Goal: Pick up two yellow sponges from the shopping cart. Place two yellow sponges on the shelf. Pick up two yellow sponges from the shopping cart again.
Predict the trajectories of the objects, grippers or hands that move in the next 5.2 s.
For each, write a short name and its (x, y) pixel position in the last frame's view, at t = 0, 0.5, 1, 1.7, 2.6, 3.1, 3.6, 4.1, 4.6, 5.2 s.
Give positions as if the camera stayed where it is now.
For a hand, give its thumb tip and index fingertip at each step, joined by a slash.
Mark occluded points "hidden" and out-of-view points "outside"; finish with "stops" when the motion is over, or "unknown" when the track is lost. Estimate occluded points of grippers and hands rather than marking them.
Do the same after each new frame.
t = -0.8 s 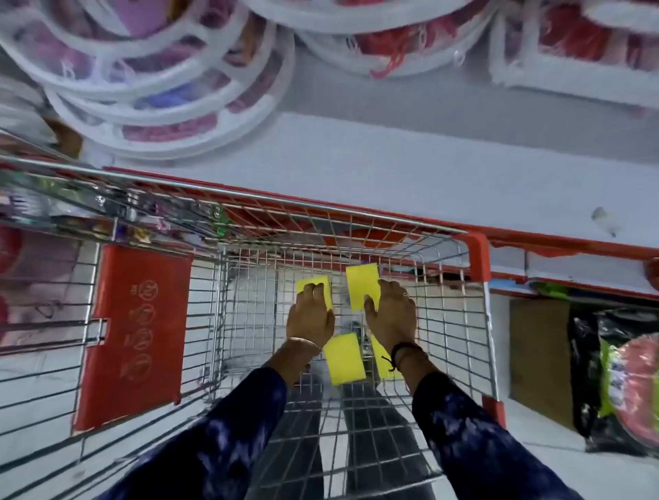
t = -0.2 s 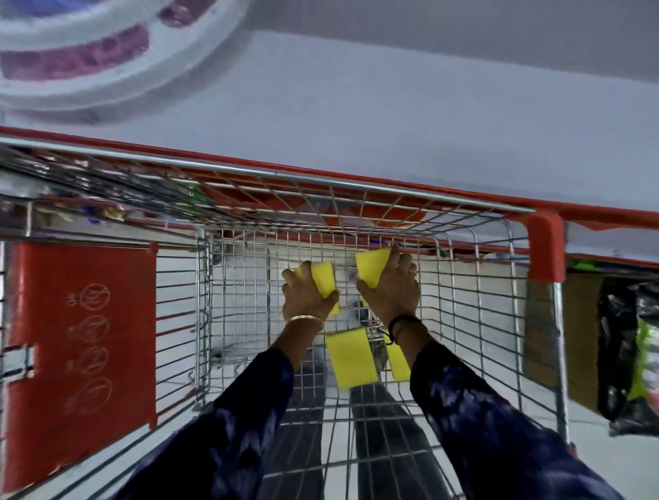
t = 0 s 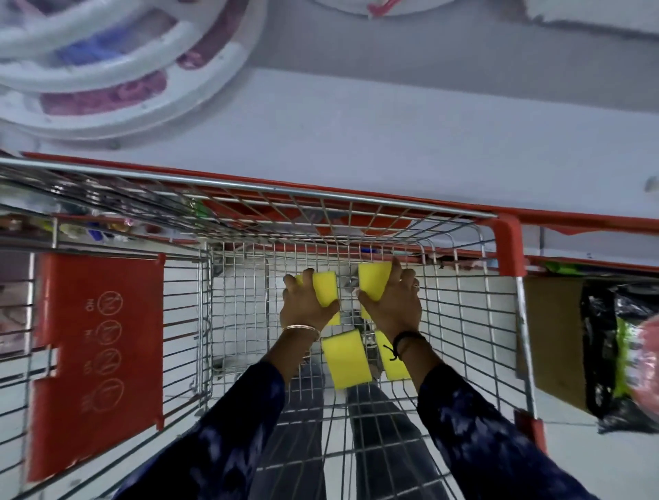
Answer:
yellow sponge: (319, 297) (330, 281) hidden hidden hidden hidden hidden hidden hidden hidden
yellow sponge: (376, 288) (426, 284) hidden hidden hidden hidden hidden hidden hidden hidden
yellow sponge: (346, 359) (346, 359) (346, 359) (346, 359) (346, 359) (346, 359) (352, 365) (350, 357) (336, 342) (448, 210)
yellow sponge: (394, 355) (394, 355) (394, 355) (394, 355) (394, 355) (394, 355) (400, 357) (395, 351) (403, 332) outside
left hand: (339, 305)/(311, 275) (364, 294)/(309, 229) unknown
right hand: (357, 291)/(399, 256) (397, 292)/(463, 237) unknown

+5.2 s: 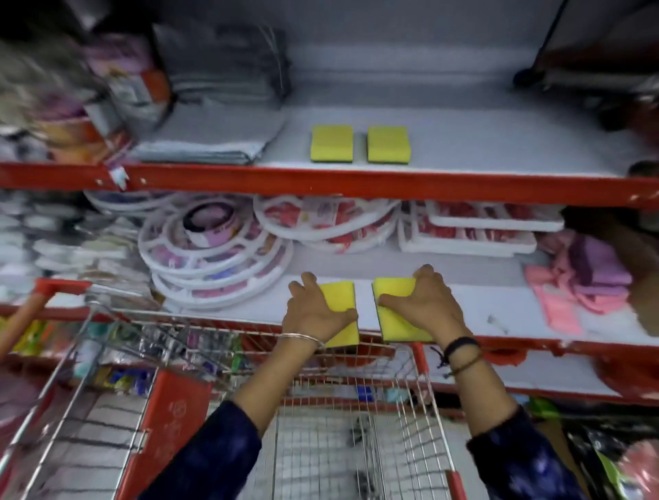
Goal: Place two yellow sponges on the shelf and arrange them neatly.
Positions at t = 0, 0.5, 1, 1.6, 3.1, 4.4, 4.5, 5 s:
yellow sponge: (332, 143) (332, 143) (332, 143) (332, 143) (334, 142) (353, 156) stops
yellow sponge: (388, 144) (388, 144) (388, 144) (388, 144) (388, 144) (393, 159) stops
yellow sponge: (338, 313) (400, 147) (452, 118) (453, 137) (447, 148) stops
yellow sponge: (402, 308) (468, 165) (499, 124) (491, 147) (490, 158) stops
left hand: (358, 310)/(313, 274) (420, 145)/(364, 111) (472, 122)/(415, 91) (448, 136)/(436, 125) (344, 122)/(352, 113) (351, 158)/(350, 142) (348, 157)/(347, 142) (350, 160)/(351, 145)
right hand: (376, 295)/(418, 267) (430, 153)/(470, 140) (470, 112)/(508, 103) (479, 120)/(495, 123) (402, 126)/(406, 109) (395, 160)/(398, 144) stops

